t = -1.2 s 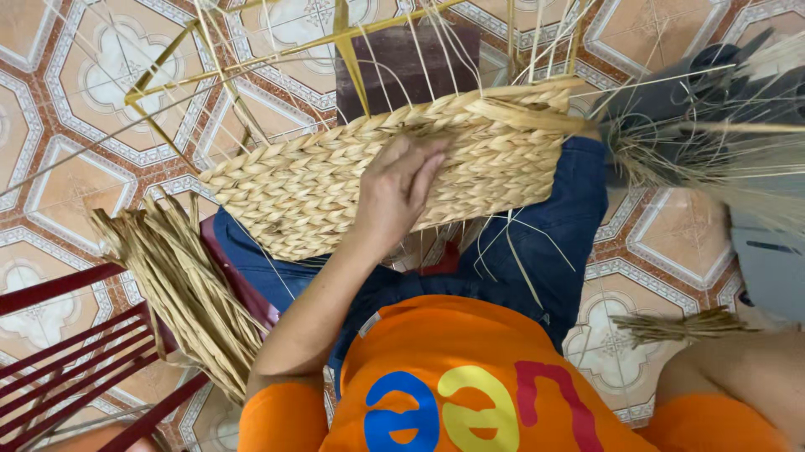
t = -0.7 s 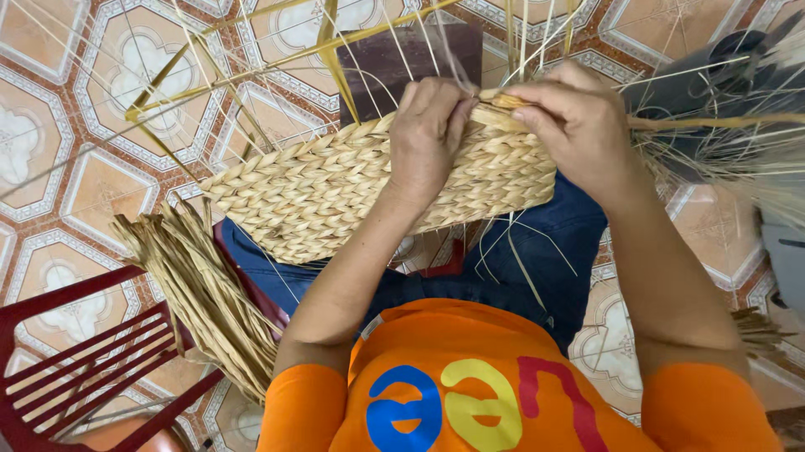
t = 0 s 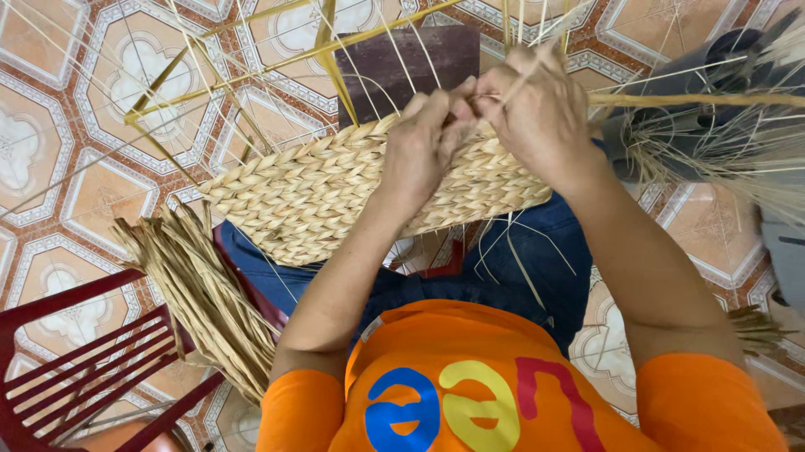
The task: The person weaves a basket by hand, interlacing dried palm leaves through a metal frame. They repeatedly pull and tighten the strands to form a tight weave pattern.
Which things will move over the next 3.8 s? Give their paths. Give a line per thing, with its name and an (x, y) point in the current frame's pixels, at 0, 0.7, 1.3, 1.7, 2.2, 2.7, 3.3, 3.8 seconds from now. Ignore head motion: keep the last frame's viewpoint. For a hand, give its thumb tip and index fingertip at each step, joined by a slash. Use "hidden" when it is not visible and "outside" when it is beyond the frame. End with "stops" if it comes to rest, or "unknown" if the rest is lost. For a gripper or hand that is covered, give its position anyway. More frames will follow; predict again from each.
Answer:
dried palm leaf strand: (629, 100) (669, 75) (580, 136) (603, 32) (546, 92) (546, 109) (581, 35) (608, 21)
left hand: (473, 111)/(462, 112) (488, 86)/(477, 84) (481, 99)/(477, 92) (482, 79)/(480, 85) (501, 86)/(506, 82) (480, 89)/(479, 69) (502, 86)/(490, 84) (515, 73)/(508, 69)
right hand: (475, 101)/(490, 94) (522, 97)/(526, 94) (493, 78)/(513, 89) (589, 48)/(571, 61) (567, 97)/(577, 81) (541, 139)/(566, 116) (538, 68)/(534, 46) (605, 78)/(586, 86)

